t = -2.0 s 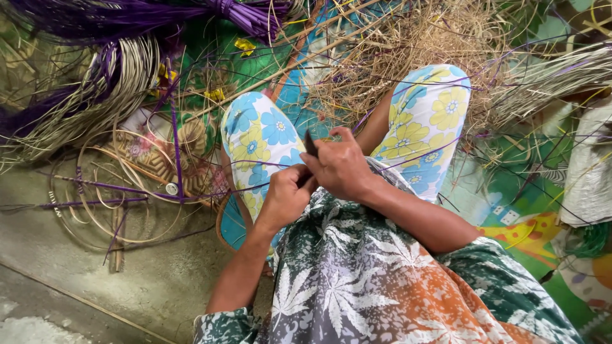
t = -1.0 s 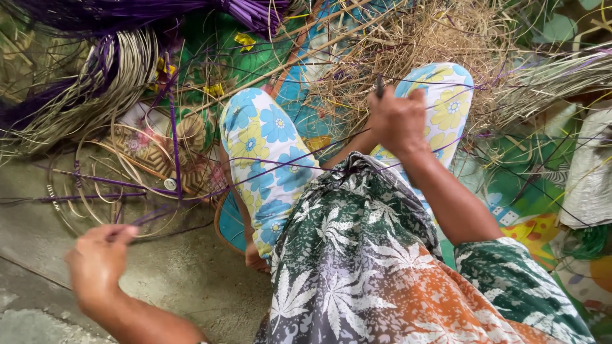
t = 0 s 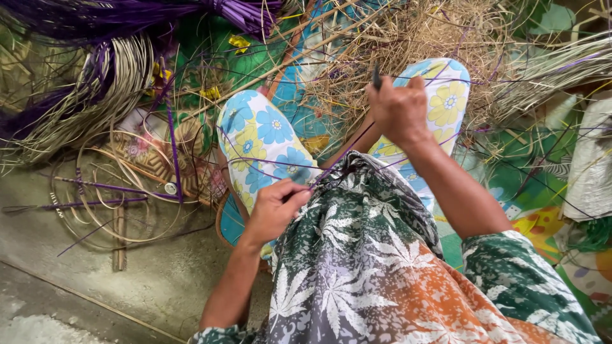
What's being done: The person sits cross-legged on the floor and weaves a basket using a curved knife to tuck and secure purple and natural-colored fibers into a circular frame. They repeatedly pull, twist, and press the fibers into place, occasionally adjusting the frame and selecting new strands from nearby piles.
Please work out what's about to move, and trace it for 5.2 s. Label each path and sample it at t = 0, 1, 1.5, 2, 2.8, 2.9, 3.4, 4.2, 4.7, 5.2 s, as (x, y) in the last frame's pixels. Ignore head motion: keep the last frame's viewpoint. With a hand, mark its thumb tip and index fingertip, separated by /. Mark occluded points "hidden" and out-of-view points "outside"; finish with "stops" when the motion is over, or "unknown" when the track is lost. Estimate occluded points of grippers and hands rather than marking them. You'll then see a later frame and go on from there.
curved knife: (377, 78) (321, 123) (402, 60) (331, 123) (370, 81) (381, 72) (486, 28) (351, 128) (455, 61) (357, 165)
thin purple fiber strand: (339, 158) (319, 168) (303, 171) (282, 164) (348, 158) (350, 155) (339, 180) (340, 182) (349, 186) (333, 185)
left hand: (308, 195)/(312, 192) (317, 177)/(318, 186) (210, 244)/(216, 244) (215, 187)/(209, 177) (330, 184)/(330, 185) (325, 193)/(326, 195) (310, 210)/(310, 214) (330, 199)/(330, 202) (307, 224)/(306, 228) (330, 193)/(330, 193)
right hand: (369, 87)/(380, 95) (313, 129)/(324, 134) (391, 67)/(402, 75) (326, 126)/(336, 131) (359, 88)/(372, 95) (372, 78)/(384, 89) (470, 28)/(476, 43) (342, 135)/(356, 139) (445, 63)/(454, 75) (339, 199)/(333, 173)

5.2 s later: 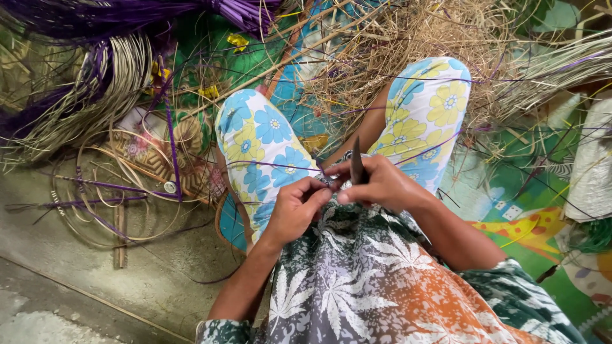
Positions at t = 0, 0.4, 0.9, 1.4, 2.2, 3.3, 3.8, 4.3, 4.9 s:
curved knife: (357, 164) (350, 145) (411, 100) (412, 101) (415, 103) hidden (447, 68) (395, 101) (454, 193)
thin purple fiber strand: (333, 184) (338, 168) (344, 171) (335, 171) (356, 138) (340, 146) (366, 148) (363, 154) (365, 147)
left hand: (329, 192)/(330, 192) (334, 183)/(334, 186) (302, 228)/(304, 231) (286, 240)/(285, 245) (262, 205)/(220, 169) (346, 152)/(348, 163) (347, 166)/(345, 174) (354, 165)/(351, 175) (355, 158)/(355, 153)
right hand: (339, 198)/(332, 172) (330, 166)/(332, 158) (394, 82)/(400, 89) (394, 84)/(404, 93) (395, 83)/(401, 90) (340, 140)/(349, 144) (421, 75)/(418, 87) (381, 109)/(386, 117) (452, 166)/(456, 172)

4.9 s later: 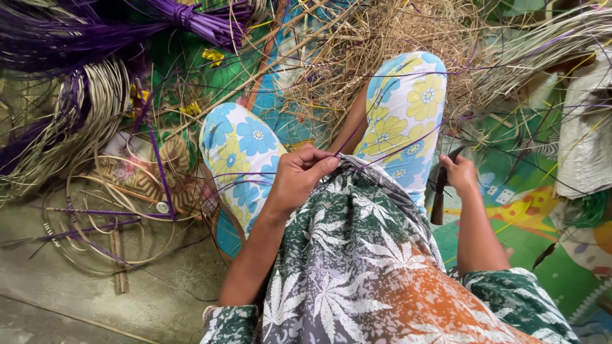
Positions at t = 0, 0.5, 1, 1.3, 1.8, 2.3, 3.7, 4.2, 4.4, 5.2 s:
curved knife: (442, 182) (440, 167) (440, 167) (440, 167) (440, 167) (440, 167) (440, 167) (440, 167) (440, 167) (438, 177)
thin purple fiber strand: (344, 146) (339, 164) (344, 162) (343, 162) (344, 162) (348, 157) (348, 142) (360, 136) (368, 133) (354, 128)
left hand: (336, 158)/(335, 153) (336, 167)/(337, 170) (339, 174)/(337, 179) (339, 174)/(336, 180) (341, 177)/(339, 182) (343, 181)/(342, 184) (351, 134)/(352, 144) (345, 142)/(350, 146) (354, 148)/(356, 149) (351, 133)/(350, 135)
right hand: (440, 154)/(444, 160) (380, 142)/(374, 133) (350, 132)/(357, 142) (347, 132)/(358, 143) (346, 130)/(357, 144) (357, 119)/(362, 130) (356, 122)/(354, 134) (381, 106)/(375, 119) (394, 103)/(388, 115) (433, 166)/(453, 168)

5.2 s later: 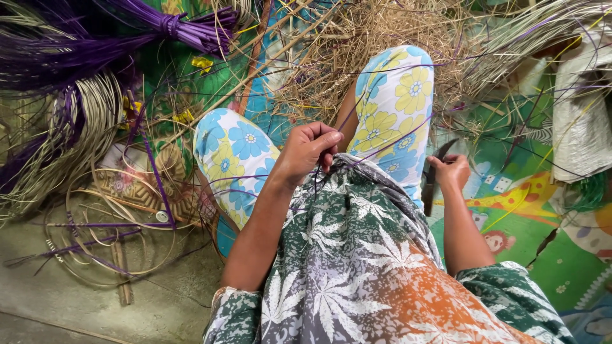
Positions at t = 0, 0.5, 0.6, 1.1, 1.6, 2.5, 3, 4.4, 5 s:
curved knife: (433, 172) (441, 156) (428, 170) (352, 114) (447, 166) (437, 169) (429, 171) hidden hidden
thin purple fiber strand: (342, 129) (341, 123) (342, 123) (353, 125) (332, 115) (344, 117) (324, 125) (312, 127) (313, 126)
left hand: (339, 134)/(339, 136) (336, 127)/(337, 131) (338, 128)/(339, 131) (347, 132)/(350, 133) (326, 122)/(333, 123) (347, 133)/(348, 122) (334, 122)/(331, 118) (243, 97)/(249, 102) (243, 97)/(249, 101)
right hand: (428, 160)/(448, 161) (446, 115)/(435, 108) (420, 118)/(410, 107) (365, 123)/(362, 111) (442, 151)/(457, 144) (386, 119)/(381, 122) (338, 133)/(336, 133) (422, 191)/(435, 195) (429, 189)/(442, 196)

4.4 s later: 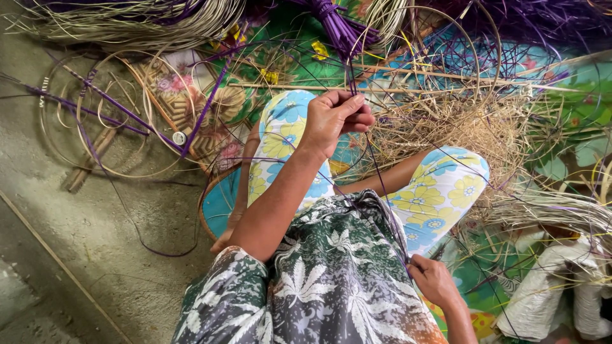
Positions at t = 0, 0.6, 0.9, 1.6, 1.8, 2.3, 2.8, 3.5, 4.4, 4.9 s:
thin purple fiber strand: (373, 158) (373, 158) (375, 158) (420, 159) (421, 160) (439, 172) (326, 202) (374, 155) (379, 161) (252, 160)
left hand: (363, 98)/(361, 104) (364, 98)/(364, 104) (366, 101)/(367, 106) (420, 169)/(419, 172) (421, 171)/(422, 171) (369, 188)/(363, 196) (77, 300)/(77, 302) (375, 159)/(375, 154) (367, 158)/(366, 161) (348, 98)/(339, 99)
right hand: (408, 266)/(416, 276) (411, 269)/(418, 280) (413, 267)/(419, 272) (430, 149)/(432, 147) (432, 148)/(432, 148) (543, 146)/(541, 150) (498, 126)/(491, 131) (383, 141)/(384, 147) (393, 135)/(396, 138) (388, 150)/(386, 142)

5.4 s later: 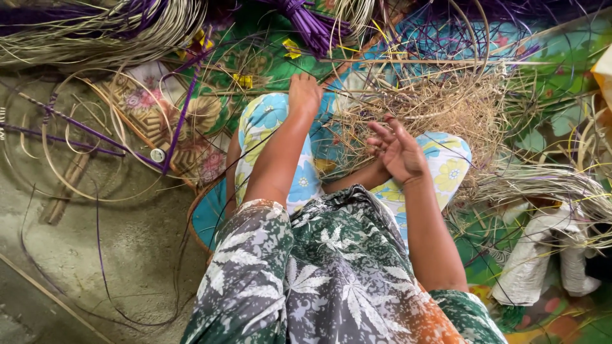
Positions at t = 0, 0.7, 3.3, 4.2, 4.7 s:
thin purple fiber strand: (239, 158) (263, 129) (321, 122) (328, 139) (358, 147)
long tan rattan stick: (382, 91) (417, 66) (405, 130) (391, 205) (369, 186)
tan rattan hoop: (438, 40) (437, 34) (456, 44) stops
left hand: (322, 92)/(313, 93) (354, 84)/(353, 95) (345, 126)/(347, 124) (332, 149)/(333, 141) (349, 150)/(350, 152)
right hand: (400, 128)/(387, 115) (473, 90)/(439, 81) (477, 137)/(460, 129) (446, 141)/(489, 97) (347, 159)/(344, 150)

